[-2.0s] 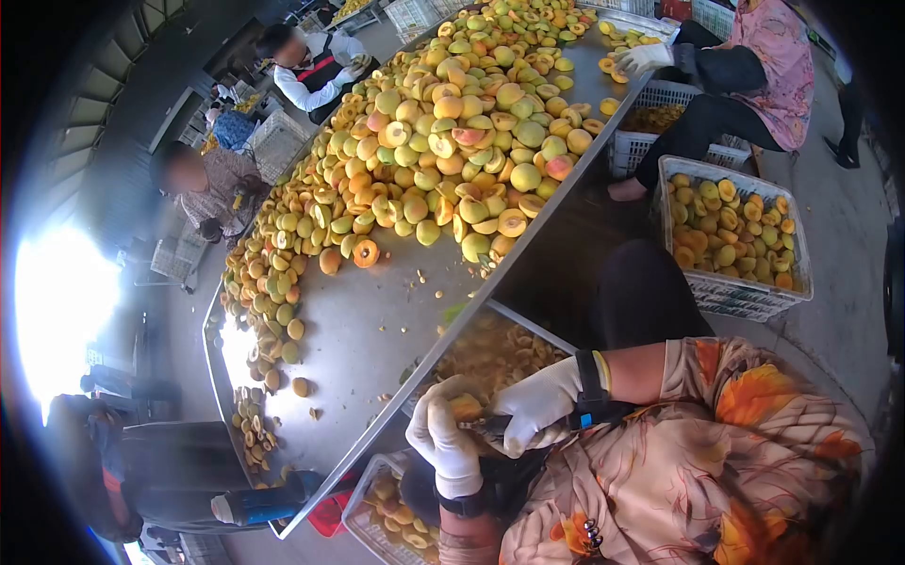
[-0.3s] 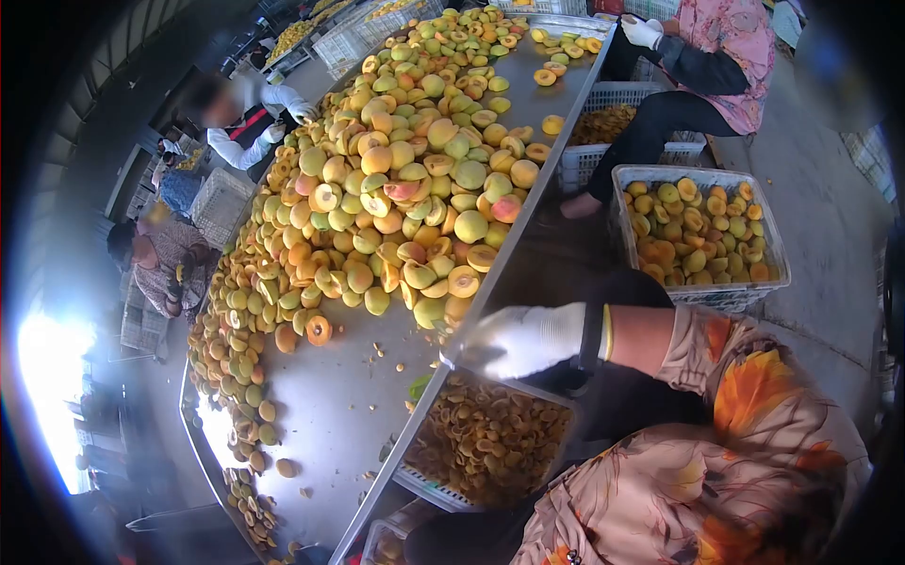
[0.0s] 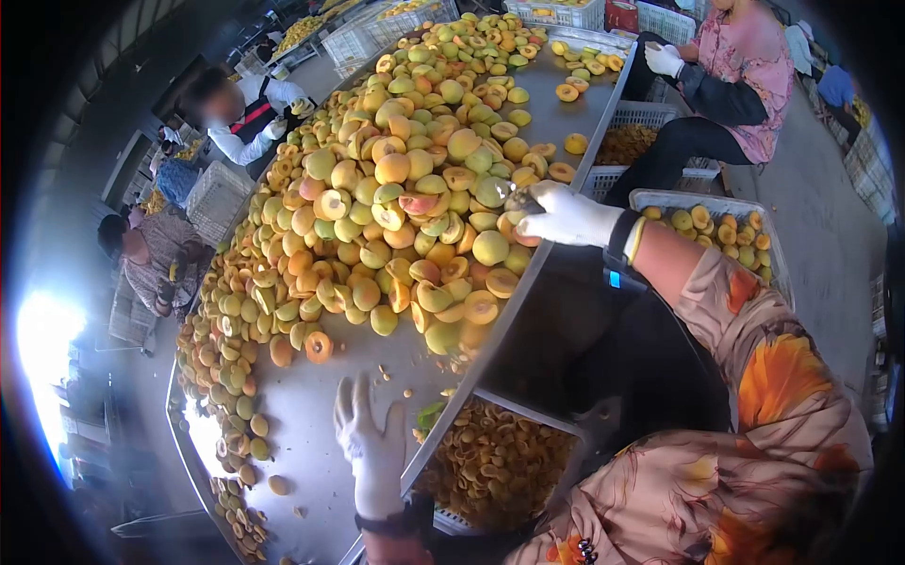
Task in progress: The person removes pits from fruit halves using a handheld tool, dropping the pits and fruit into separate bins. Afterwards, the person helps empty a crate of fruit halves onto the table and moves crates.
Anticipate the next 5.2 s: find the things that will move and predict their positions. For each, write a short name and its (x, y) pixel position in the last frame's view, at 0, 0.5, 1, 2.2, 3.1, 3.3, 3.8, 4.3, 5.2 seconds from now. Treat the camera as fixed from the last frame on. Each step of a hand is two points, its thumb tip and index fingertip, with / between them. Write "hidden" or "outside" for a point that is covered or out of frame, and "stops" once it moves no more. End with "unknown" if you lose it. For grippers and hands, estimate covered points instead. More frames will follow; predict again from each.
metal pitting tool: (522, 202) (483, 234) (379, 355) (371, 335) (398, 302) (393, 304) (403, 456) (468, 554) outside
bunch of peach halves: (455, 301) (462, 294) (396, 400) (376, 400) (406, 392) (398, 396) (355, 405) stops
yellow peach half: hidden hidden hidden hidden hidden hidden (342, 463) outside outside
left hand: (396, 410)/(362, 378) (459, 306)/(446, 289) (374, 422)/(367, 409) (309, 350)/(306, 349) (334, 304)/(314, 295) (335, 354)/(311, 338) (302, 469)/(325, 442) outside/(405, 552) outside
right hand: (520, 231)/(529, 219) (479, 253)/(488, 229) (394, 368)/(392, 344) (375, 351)/(363, 332) (401, 317)/(394, 307) (393, 326)/(388, 307) (420, 478)/(411, 452) (476, 563)/(462, 548) outside

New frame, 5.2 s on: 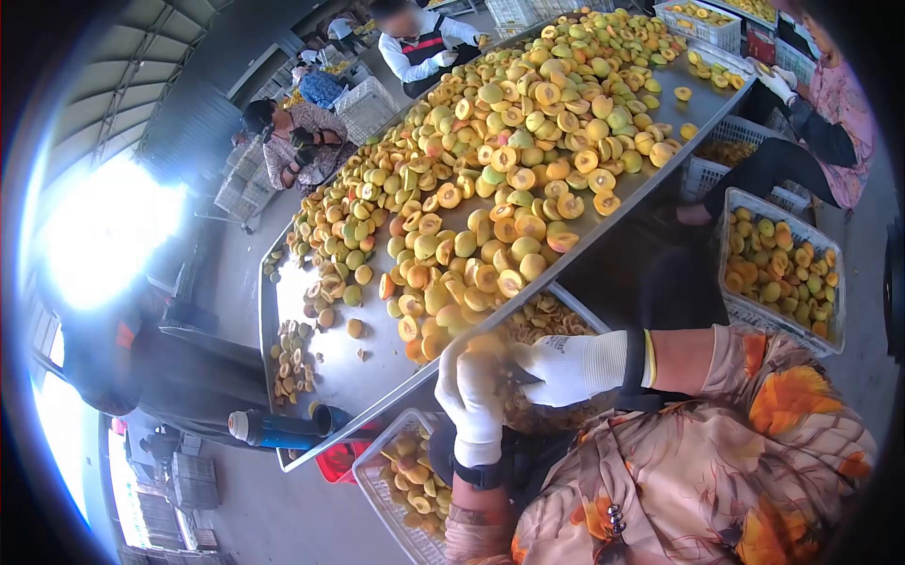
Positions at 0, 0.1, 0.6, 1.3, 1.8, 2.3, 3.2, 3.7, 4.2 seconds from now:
metal pitting tool: (520, 373) (523, 370) (506, 363) (497, 352) (506, 359) (502, 373) (560, 370) (563, 355) (507, 386)
yellow peach half: (484, 352) (487, 351) (472, 343) (468, 333) (476, 338) (481, 345) hidden hidden hidden
yellow peach half: hidden hidden hidden hidden hidden (417, 349) (417, 349) (415, 347) (468, 373)
left hand: (460, 356)/(474, 332) (467, 352)/(478, 327) (448, 338)/(463, 323) (447, 327)/(451, 315) (458, 333)/(456, 318) (460, 339)/(471, 322) (404, 390)/(387, 384) (410, 344)/(412, 339) (431, 374)/(449, 352)
right hand: (525, 391)/(515, 373) (531, 386)/(516, 369) (516, 392)/(504, 375) (510, 383)/(530, 381) (516, 385)/(519, 373) (522, 403)/(528, 401) (576, 372)/(573, 366) (571, 360)/(569, 353) (512, 401)/(510, 383)

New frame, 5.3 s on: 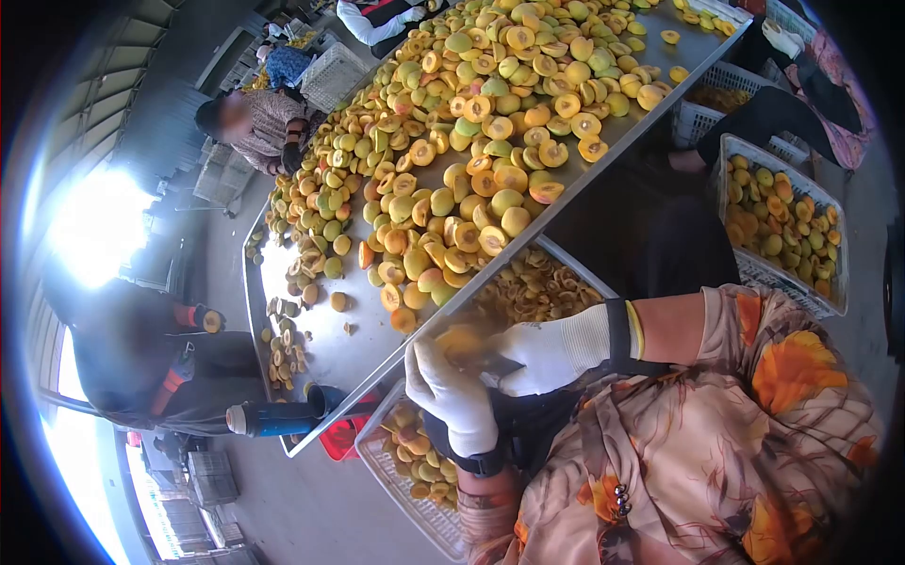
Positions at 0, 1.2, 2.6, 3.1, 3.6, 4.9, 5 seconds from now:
metal pitting tool: (496, 364) (506, 344) (548, 331) (543, 304) (515, 326) (505, 372) (507, 365)
yellow peach half: (461, 343) (471, 326) hidden hidden hidden hidden hidden
yellow peach half: hidden hidden hidden (464, 231) (473, 313) (466, 354) (472, 347)
left hand: (416, 343)/(445, 324) (430, 313)/(464, 299) (443, 288)/(427, 274) (497, 242)/(475, 243) (455, 304)/(468, 283) (424, 348)/(453, 327) (430, 342)/(458, 321)
right hand: (505, 384)/(489, 374) (518, 384)/(516, 380) (555, 340)/(557, 328) (550, 313)/(550, 303) (511, 342)/(512, 322) (511, 398)/(488, 389) (516, 390)/(497, 383)

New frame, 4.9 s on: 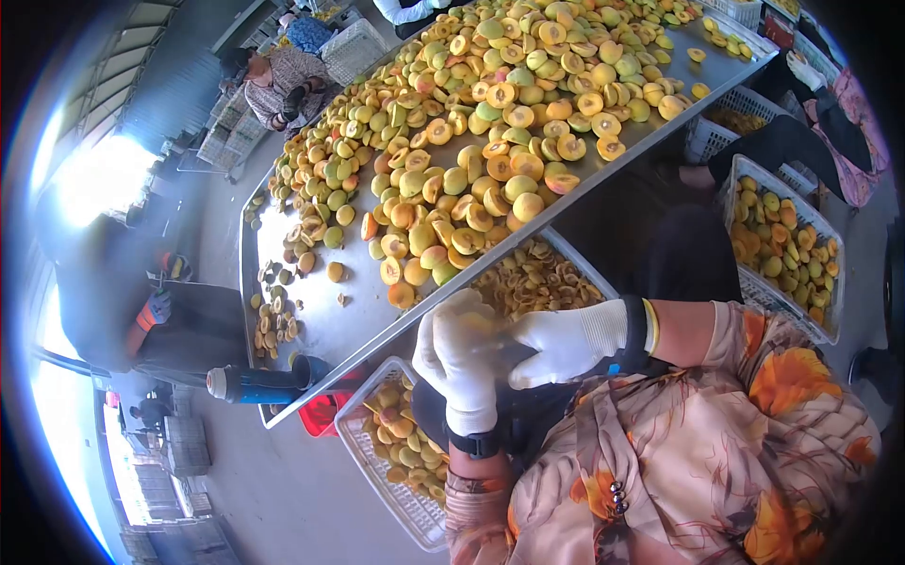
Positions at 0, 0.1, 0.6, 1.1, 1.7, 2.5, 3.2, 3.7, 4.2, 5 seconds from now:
metal pitting tool: (512, 350) (513, 344) (520, 341) (548, 316) (498, 252) (504, 227) (500, 226) stops
yellow peach half: (477, 325) (483, 319) (495, 317) hidden hidden hidden hidden hidden hidden hidden
left hand: (434, 314)/(465, 297) (442, 308)/(470, 292) (462, 297)/(492, 288) (388, 428)/(392, 430) (354, 341)/(347, 340) (391, 190)/(380, 204) (352, 201)/(344, 198) (292, 237)/(287, 230) (292, 241)/(284, 234) (360, 225)/(351, 219)
right hand: (515, 377)/(492, 367) (520, 370)/(500, 362) (541, 377)/(551, 372) (567, 327)/(564, 318) (507, 267)/(508, 249) (508, 237)/(518, 225) (507, 240)/(511, 221) (506, 240)/(502, 223) (497, 236)/(492, 221) (500, 234)/(504, 220)

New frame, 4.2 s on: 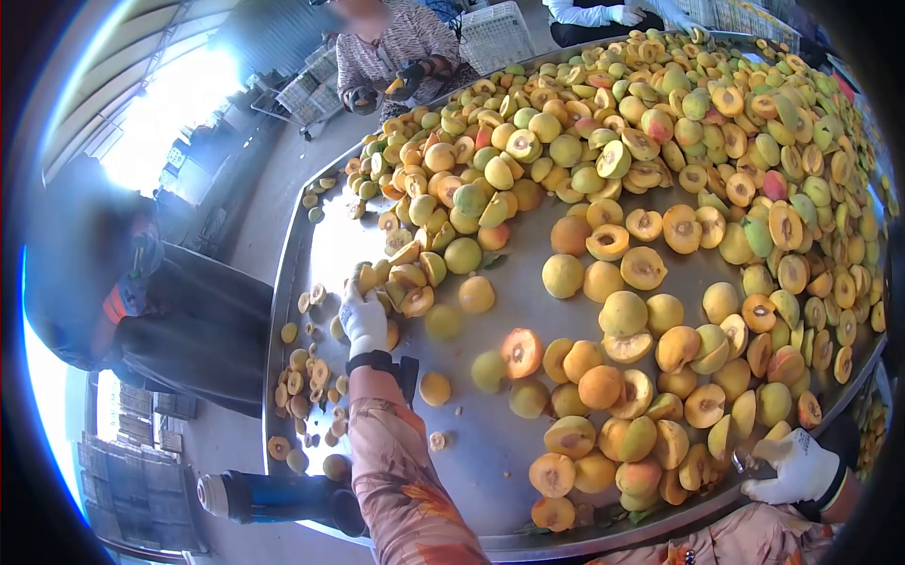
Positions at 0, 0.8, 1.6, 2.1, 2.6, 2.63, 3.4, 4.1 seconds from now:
metal pitting tool: (749, 465) (748, 466) outside hidden hidden hidden outside outside
orange-red peach half: (520, 352) (516, 351) (607, 518) outside outside outside hidden hidden
yellow peach half: hidden hidden hidden hidden hidden hidden (621, 498) outside
left hand: (367, 293)/(356, 275) (521, 354)/(499, 326) outside/(673, 547) unknown
right hand: (747, 495)/(742, 456) (750, 493)/(754, 461) outside unknown

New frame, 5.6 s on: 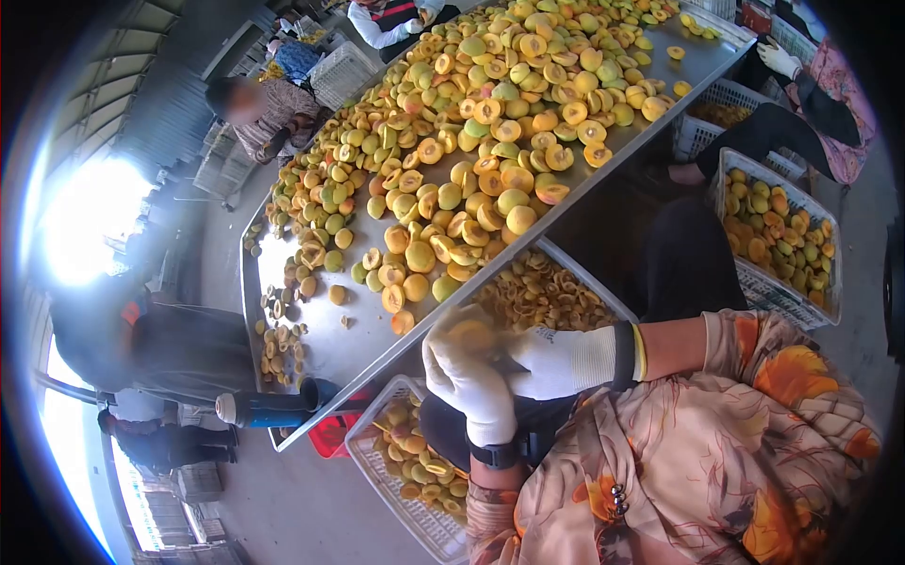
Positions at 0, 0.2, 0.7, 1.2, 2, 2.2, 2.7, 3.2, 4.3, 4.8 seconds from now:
metal pitting tool: (508, 366) (507, 363) (516, 350) (550, 334) (551, 341) (541, 332) (526, 324) (502, 348) (513, 356) (511, 356)
orange peach half: (403, 322) (403, 322) (403, 322) (403, 322) (378, 428) hidden hidden hidden hidden hidden
yellow peach half: (393, 298) (393, 298) (393, 298) (393, 298) (393, 298) (393, 298) (389, 309) (465, 328) (475, 333) (477, 326)
left hand: (433, 337)/(453, 312) (428, 331)/(460, 311) (438, 315)/(465, 304) (383, 344)/(367, 346) (392, 432)/(374, 434) (373, 340)/(358, 341) (391, 305)/(387, 304) (432, 330)/(449, 303) (451, 326)/(466, 307) (455, 318)/(469, 298)
right hand: (501, 379)/(490, 364) (504, 384)/(484, 371) (540, 382)/(546, 383) (563, 336)/(561, 328) (562, 346)/(563, 337) (553, 341)/(553, 331) (536, 336)/(536, 322) (504, 350)/(502, 343) (526, 382)/(512, 361) (526, 393)/(517, 386)

